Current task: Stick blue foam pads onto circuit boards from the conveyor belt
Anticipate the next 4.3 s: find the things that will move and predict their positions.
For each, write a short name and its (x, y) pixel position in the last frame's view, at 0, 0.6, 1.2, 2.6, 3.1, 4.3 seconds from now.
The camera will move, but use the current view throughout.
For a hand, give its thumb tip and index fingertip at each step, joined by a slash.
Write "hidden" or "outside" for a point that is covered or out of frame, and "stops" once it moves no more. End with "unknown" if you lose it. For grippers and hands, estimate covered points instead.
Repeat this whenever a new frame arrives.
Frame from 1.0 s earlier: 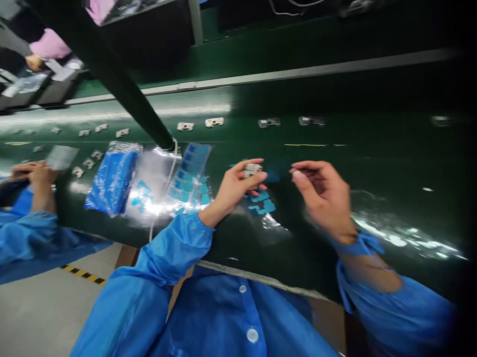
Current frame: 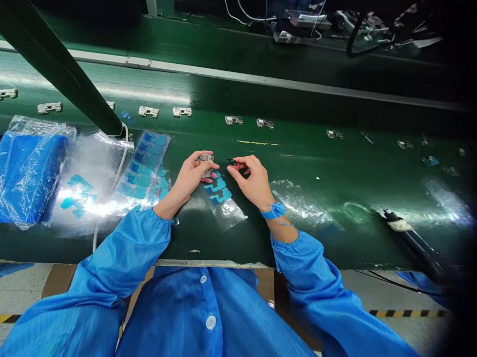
small circuit board: (206, 164) (207, 166) (207, 164) (223, 171) stops
blue foam pad: (233, 164) (222, 177) hidden (223, 177) stops
left hand: (214, 163)/(214, 156) (224, 169)/(216, 159) (223, 169)/(220, 156) (229, 165)/(230, 159) (224, 158)/(228, 159) (225, 158)/(232, 158)
right hand: (230, 169)/(231, 163) (230, 179)/(222, 170) (232, 174)/(233, 178) (230, 179)/(232, 183) stops

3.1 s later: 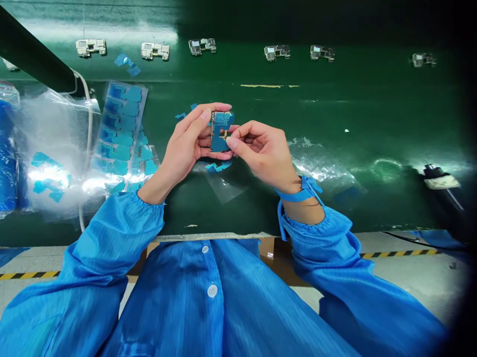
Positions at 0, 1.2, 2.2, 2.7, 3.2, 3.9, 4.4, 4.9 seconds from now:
small circuit board: (221, 130) (222, 130) (222, 129) (224, 130) (226, 118) (219, 130) (211, 108) (190, 34)
small circuit board: (155, 51) (155, 51) (155, 51) (155, 51) (155, 51) (155, 51) (155, 51) (213, 43)
blue foam pad: (220, 139) (220, 139) (221, 138) (222, 141) (228, 129) (219, 139) (211, 115) (190, 34)
left hand: (216, 108)/(224, 111) (218, 108)/(229, 109) (212, 108)/(231, 109) (224, 143)/(231, 108) (241, 135)/(225, 96) (232, 125)/(224, 116) (209, 108)/(205, 102) (190, 113)/(195, 104)
right hand: (227, 140)/(231, 146) (225, 139)/(233, 145) (227, 140)/(234, 146) (226, 142)/(235, 147) (243, 125)/(239, 135) (224, 143)/(232, 153) (213, 107)/(225, 124) (211, 56)/(219, 46)

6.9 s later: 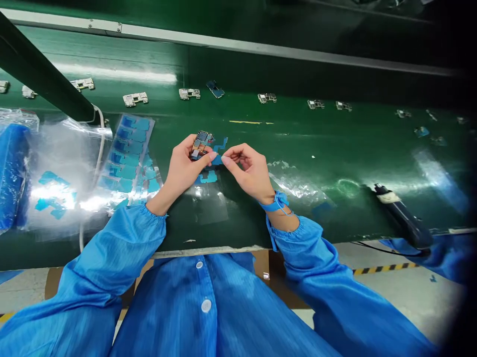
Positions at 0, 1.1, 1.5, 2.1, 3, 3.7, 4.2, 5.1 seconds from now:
small circuit board: (201, 145) (219, 161) stops
blue foam pad: (218, 155) (217, 166) stops
left hand: (225, 154)/(209, 149) (217, 144)/(225, 147) (216, 143)/(224, 147) (215, 144)/(223, 146) (215, 143)/(227, 149) stops
right hand: (219, 162)/(224, 160) (221, 170)/(226, 172) (222, 171)/(227, 172) (217, 173)/(225, 172) (220, 170)/(225, 172) (220, 171)/(225, 173) (219, 171)/(226, 173) (217, 174)/(226, 173)

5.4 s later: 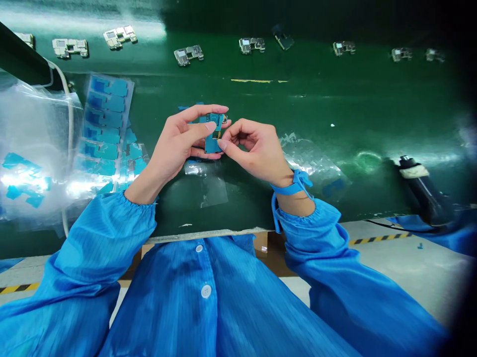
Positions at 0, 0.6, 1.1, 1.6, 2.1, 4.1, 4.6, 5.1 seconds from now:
small circuit board: (215, 132) (208, 116) (203, 127) hidden hidden outside stops
small circuit board: (189, 56) (189, 56) (189, 56) (189, 56) (126, 38) (218, 115) hidden hidden
blue foam pad: (212, 141) (209, 124) (203, 137) hidden hidden outside stops
blue foam pad: hidden hidden hidden hidden hidden (220, 111) (214, 118) (218, 114)
left hand: (222, 123)/(225, 112) (227, 128)/(214, 86) (221, 112)/(213, 109) (168, 93)/(172, 83) (175, 99)/(182, 94) (210, 127)/(199, 126) unknown
right hand: (213, 146)/(224, 147) (225, 128)/(224, 134) (209, 136)/(215, 145) unknown

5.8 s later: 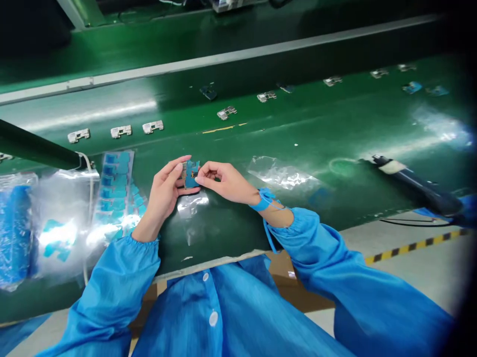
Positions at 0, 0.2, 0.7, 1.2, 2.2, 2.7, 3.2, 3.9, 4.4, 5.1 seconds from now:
small circuit board: (191, 174) (186, 178) (183, 187) (183, 189) (183, 191) (183, 192) (184, 192) (185, 191) (191, 185) (196, 184)
blue foam pad: (192, 177) (188, 181) (183, 191) (184, 193) (183, 195) (183, 196) (184, 195) (185, 194) (191, 189) (196, 188)
left hand: (186, 165)/(189, 158) (180, 162)/(193, 162) (182, 162)/(196, 163) (184, 164)/(197, 164) (186, 164)/(199, 166) (186, 165)/(199, 166) (186, 164)/(199, 167) (184, 164)/(200, 166) (193, 177)/(197, 163) (196, 177)/(197, 163)
right hand: (194, 181)/(201, 182) (194, 184)/(202, 185) (194, 188)/(203, 186) (193, 189)/(204, 186) (193, 190)/(204, 186) (193, 191)/(204, 186) (193, 189)/(205, 186) (194, 189)/(204, 187) stops

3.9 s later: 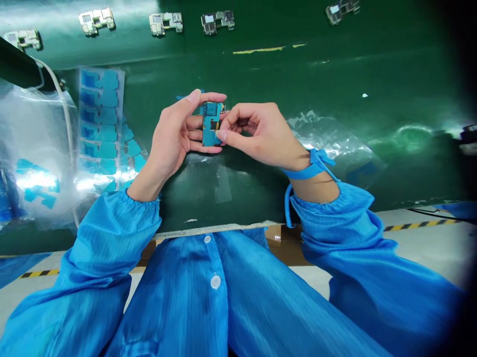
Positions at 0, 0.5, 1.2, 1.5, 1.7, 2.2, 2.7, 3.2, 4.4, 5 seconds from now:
small circuit board: (212, 123) (234, 104) (254, 94) (249, 97) (248, 97) hidden outside hidden outside outside
small circuit board: (218, 21) (218, 21) (218, 21) (218, 21) (218, 21) (218, 21) (218, 21) outside (173, 63) (187, 96)
blue foam pad: (210, 132) (228, 118) (245, 112) (239, 115) (241, 113) hidden outside hidden outside outside
blue foam pad: hidden hidden hidden hidden hidden hidden hidden hidden (182, 140) (214, 101)
left hand: (203, 88)/(225, 101) (213, 116)/(220, 96) (219, 117)/(221, 96) (220, 117)/(222, 96) (224, 120)/(221, 95) (225, 114)/(207, 76) (169, 72)/(168, 66) (171, 86)/(174, 76) (184, 90)/(184, 87) (207, 115)/(198, 116)
right hand: (211, 138)/(224, 138) (215, 136)/(224, 137) (216, 137)/(224, 136) (215, 137)/(224, 136) (215, 135)/(224, 135) (217, 119)/(218, 127) outside/(208, 14) (130, 37)/(128, 20) (209, 126)/(191, 132) (204, 123)/(220, 118)

